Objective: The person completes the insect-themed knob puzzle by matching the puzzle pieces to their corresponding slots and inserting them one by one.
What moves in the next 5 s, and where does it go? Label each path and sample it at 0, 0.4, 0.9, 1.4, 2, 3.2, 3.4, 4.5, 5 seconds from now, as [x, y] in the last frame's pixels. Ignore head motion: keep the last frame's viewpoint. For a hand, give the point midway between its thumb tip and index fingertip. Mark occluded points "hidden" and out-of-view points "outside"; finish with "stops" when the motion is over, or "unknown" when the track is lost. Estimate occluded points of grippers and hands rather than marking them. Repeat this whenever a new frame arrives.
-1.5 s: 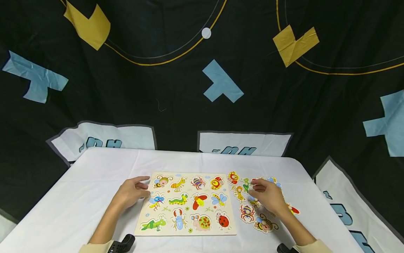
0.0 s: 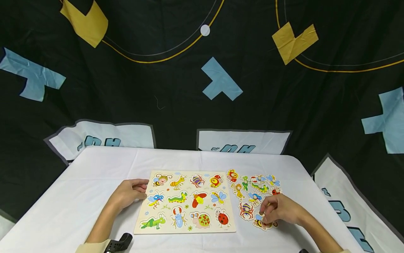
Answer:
bee puzzle piece: [263, 223] [263, 223] [262, 223] [262, 221] [253, 209] [223, 194] [217, 190] [188, 179] [178, 174]
right hand: [256, 215] [257, 219] [256, 219] [257, 217] [247, 206] [220, 190] [214, 188] [184, 177] [173, 173]

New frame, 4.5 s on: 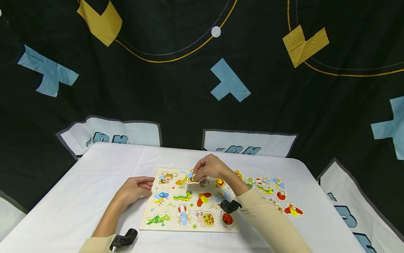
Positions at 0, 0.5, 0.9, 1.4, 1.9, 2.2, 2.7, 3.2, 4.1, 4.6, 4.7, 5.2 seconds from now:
bee puzzle piece: [194, 178] [184, 173] [175, 170] [168, 173] [165, 176] stops
right hand: [189, 176] [179, 172] [172, 170] [165, 171] [163, 175] [162, 176] [161, 177] [160, 177] [175, 175] [185, 175] [187, 175] [199, 175]

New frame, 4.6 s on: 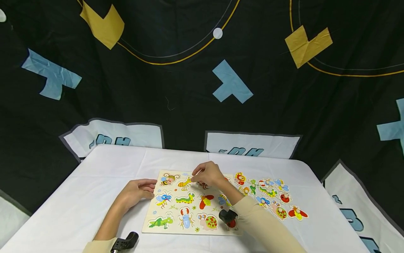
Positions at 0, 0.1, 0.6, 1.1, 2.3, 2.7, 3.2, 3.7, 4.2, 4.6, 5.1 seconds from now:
orange ant puzzle piece: [245, 191] [245, 191] [245, 191] [245, 191] [245, 191] [245, 195] [245, 195] [245, 195] [244, 193] [241, 190] [234, 188]
right hand: [187, 177] [189, 176] [202, 177] [217, 179] [239, 187] [240, 190] [240, 191] [240, 191] [240, 189] [237, 187] [230, 186]

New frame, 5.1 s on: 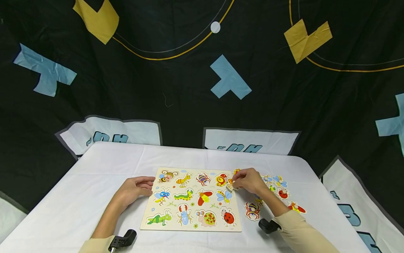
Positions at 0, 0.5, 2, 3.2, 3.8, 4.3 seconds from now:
orange ant puzzle piece: [232, 185] [224, 184] [198, 178] [183, 180] stops
right hand: [228, 182] [221, 181] [195, 176] [179, 178] stops

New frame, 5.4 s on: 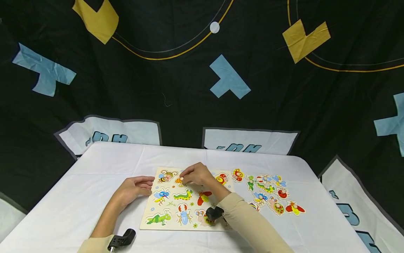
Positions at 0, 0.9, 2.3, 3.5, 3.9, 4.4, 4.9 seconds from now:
right hand: [177, 178] [182, 176] [210, 175] [233, 187] [239, 193] [243, 202] [245, 207]

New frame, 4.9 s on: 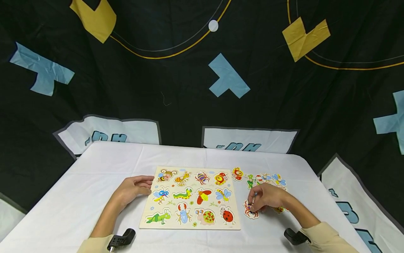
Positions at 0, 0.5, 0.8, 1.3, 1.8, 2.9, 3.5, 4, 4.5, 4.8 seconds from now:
striped spider puzzle piece: [251, 209] [251, 210] [251, 210] [250, 209] [248, 204] [237, 193] [228, 189] [223, 185] [218, 182] [213, 180]
right hand: [245, 205] [245, 208] [245, 207] [244, 206] [242, 201] [232, 191] [224, 187] [218, 184] [212, 181] [208, 178]

